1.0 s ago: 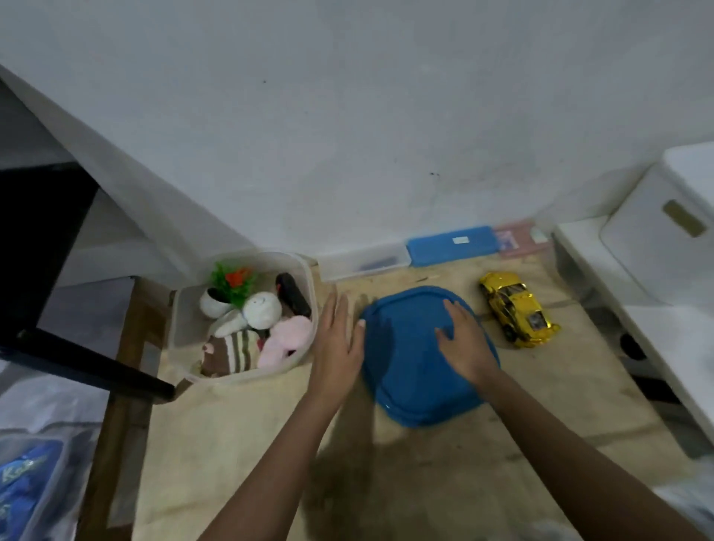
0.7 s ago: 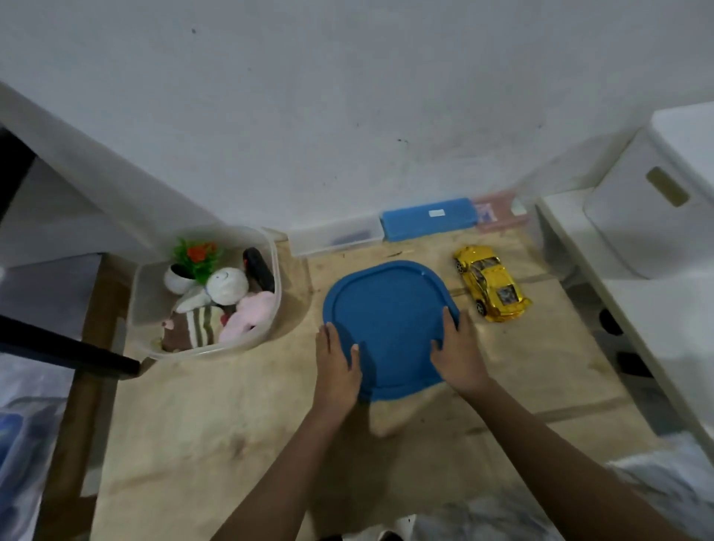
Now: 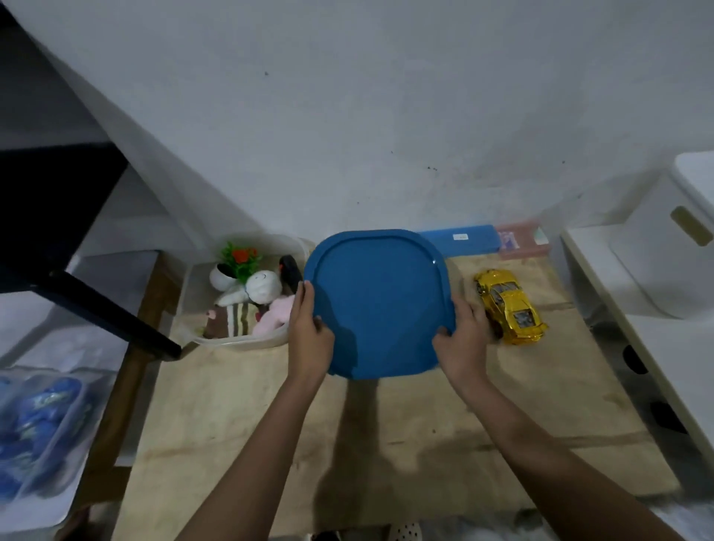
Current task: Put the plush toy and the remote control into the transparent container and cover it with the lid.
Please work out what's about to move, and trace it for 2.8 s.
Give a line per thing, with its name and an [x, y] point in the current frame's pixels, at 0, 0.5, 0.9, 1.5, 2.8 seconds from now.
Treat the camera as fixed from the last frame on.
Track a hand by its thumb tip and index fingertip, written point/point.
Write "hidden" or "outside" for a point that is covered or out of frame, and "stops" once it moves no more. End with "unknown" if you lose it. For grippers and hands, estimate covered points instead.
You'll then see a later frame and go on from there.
blue plastic lid: [378, 303] [259, 309] [247, 286] stops
left hand: [311, 318]/[301, 278] [203, 318]/[190, 292] [200, 288]/[184, 265] [227, 267]/[214, 243] [225, 282]/[197, 258]
right hand: [441, 330]/[445, 295] [316, 304]/[320, 294] [300, 284]/[307, 283] [274, 270]/[285, 241] [285, 278]/[307, 249]

